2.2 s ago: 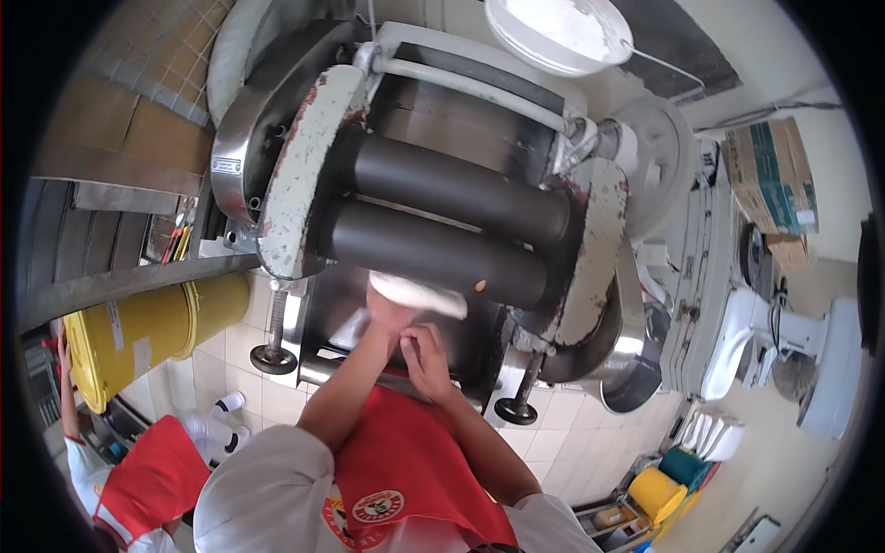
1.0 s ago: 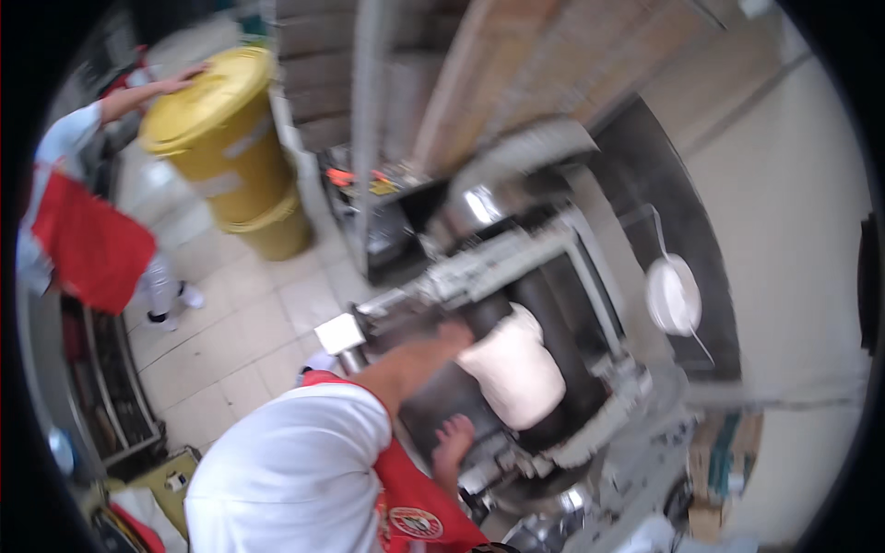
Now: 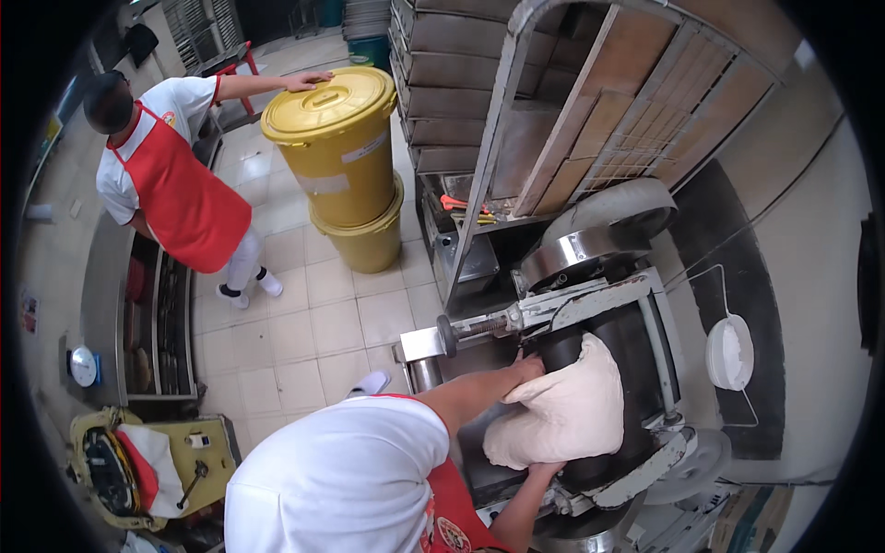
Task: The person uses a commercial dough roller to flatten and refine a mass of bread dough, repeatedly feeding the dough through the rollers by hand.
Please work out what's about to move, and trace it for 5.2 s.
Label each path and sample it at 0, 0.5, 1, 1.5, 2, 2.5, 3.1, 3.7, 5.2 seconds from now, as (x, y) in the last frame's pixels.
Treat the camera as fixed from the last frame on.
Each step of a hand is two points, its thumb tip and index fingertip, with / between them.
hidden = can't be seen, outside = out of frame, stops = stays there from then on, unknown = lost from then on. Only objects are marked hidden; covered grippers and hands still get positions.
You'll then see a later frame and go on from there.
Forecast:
white bread dough: (567, 412) (556, 408) (587, 397) (608, 371) (592, 379) (583, 393) (580, 395) (565, 371) (584, 389)
left hand: (547, 388)/(547, 371) (560, 393)/(556, 382) (555, 368)/(550, 360) (530, 401)/(532, 361) (549, 391)/(536, 375) (533, 414)/(531, 362) (556, 399)/(547, 385) (539, 398)/(545, 379) (579, 406)/(573, 394)
right hand: (575, 443)/(562, 428) (582, 449)/(579, 439) (579, 454)/(605, 460) (623, 383)/(632, 388) (579, 394)/(605, 391) (534, 434)/(560, 440) (561, 432)/(572, 427) (640, 396)/(635, 412) (597, 434)/(597, 427)

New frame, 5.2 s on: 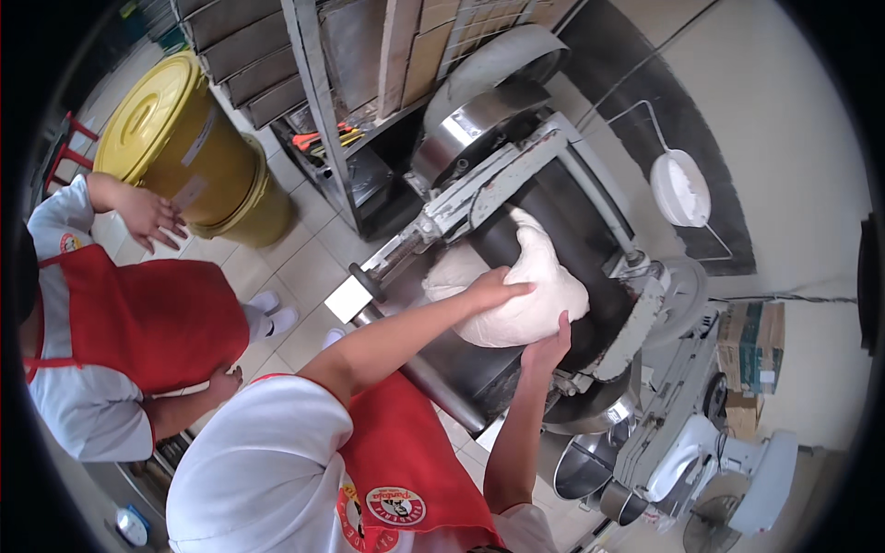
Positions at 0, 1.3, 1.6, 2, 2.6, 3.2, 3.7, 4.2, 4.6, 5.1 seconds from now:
white bread dough: (532, 294) (525, 284) (530, 289) (545, 286) (533, 287) (524, 298) (509, 299) (530, 297) (535, 300) (538, 297)
left hand: (533, 293)/(520, 279) (478, 316)/(486, 284) (503, 314)/(506, 297) (523, 304)/(516, 277) (433, 312)/(434, 311) (455, 267)/(453, 268) (480, 295)/(485, 305) (488, 299)/(481, 294) (495, 296)/(491, 294) (490, 305)/(481, 308)
right hand: (564, 315)/(560, 303) (490, 339)/(514, 330) (513, 335)/(520, 313) (537, 332)/(552, 325) (595, 236)/(591, 253) (477, 332)/(495, 323) (520, 344)/(506, 323) (508, 326)/(501, 319) (524, 319)/(516, 308) (499, 327)/(494, 324)

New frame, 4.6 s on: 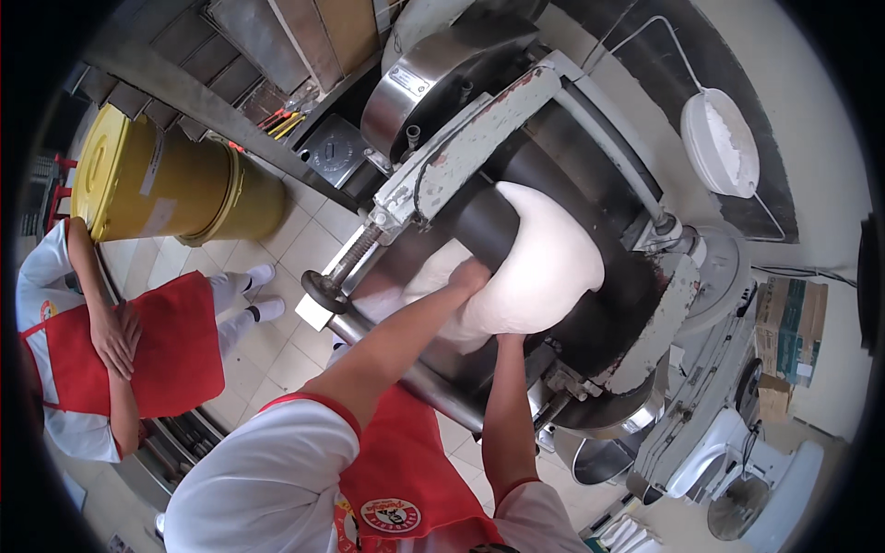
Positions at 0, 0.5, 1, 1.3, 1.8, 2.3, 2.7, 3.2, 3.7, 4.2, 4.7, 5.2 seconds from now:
white bread dough: (539, 268) (544, 264) (545, 278) (549, 273) (563, 267) (532, 280) (546, 260) (537, 275) (537, 249) (472, 296) (517, 293) (516, 254)
left hand: (491, 268)/(489, 264) (483, 283)/(475, 284) (477, 285)/(479, 284) (486, 269)/(482, 261) (462, 305)/(480, 259) (467, 333)/(468, 289) (463, 305)/(457, 256) (482, 309)/(486, 282) (484, 288)/(483, 272) (483, 268)/(484, 245) (501, 306)/(496, 279) (426, 301)/(425, 271)
right hand: (527, 294)/(518, 280) (499, 304)/(495, 298) (508, 297)/(491, 283) (518, 303)/(513, 293) (491, 309)/(500, 289) (495, 357)/(517, 332) (503, 315)/(529, 301) (479, 301)/(493, 285) (477, 296)/(496, 281) (497, 292)/(518, 277) (533, 357)/(561, 349) (564, 204)/(565, 215)

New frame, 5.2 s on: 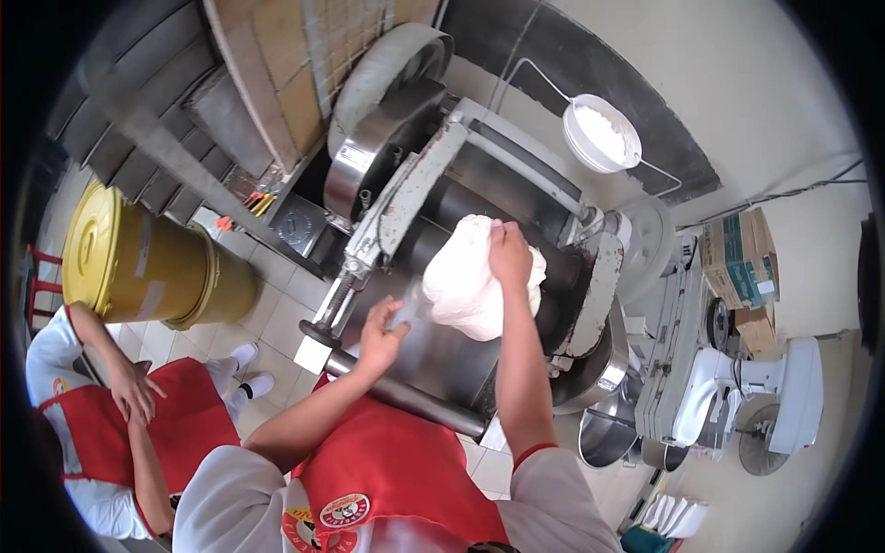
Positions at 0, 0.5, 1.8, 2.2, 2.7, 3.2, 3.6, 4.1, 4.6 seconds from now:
white bread dough: (473, 279) (486, 281) (508, 256) (494, 245) (474, 240) (459, 246) (458, 264) (455, 295) (442, 298)
left hand: (408, 325)/(402, 302) (434, 286)/(440, 285) (441, 310)/(431, 294) (435, 307)/(443, 316) (417, 265)/(444, 261) (411, 250)/(435, 242) (409, 245)/(432, 237) (433, 297)/(454, 293) (416, 346)/(430, 350)
right hand: (498, 225)/(502, 234) (484, 346)/(498, 337) (496, 333)/(514, 322) (508, 237)/(510, 249) (514, 236)/(517, 249) (519, 418)/(538, 409) (530, 413)/(530, 409) (452, 306)/(462, 309) (491, 213)/(497, 211)

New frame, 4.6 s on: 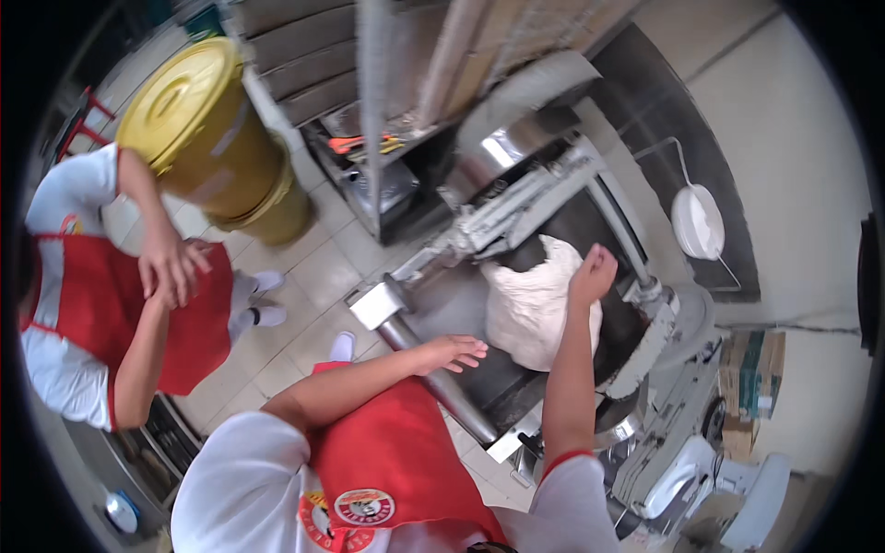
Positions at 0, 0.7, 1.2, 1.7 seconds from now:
white bread dough: (536, 307) (474, 402) stops
left hand: (476, 341)/(482, 349) (287, 416)/(276, 421) (234, 552)/outside (305, 344)/(309, 346)
right hand: (589, 251)/(593, 251) (436, 327)/(433, 339) (421, 313)/(421, 326) (449, 358)/(455, 359)

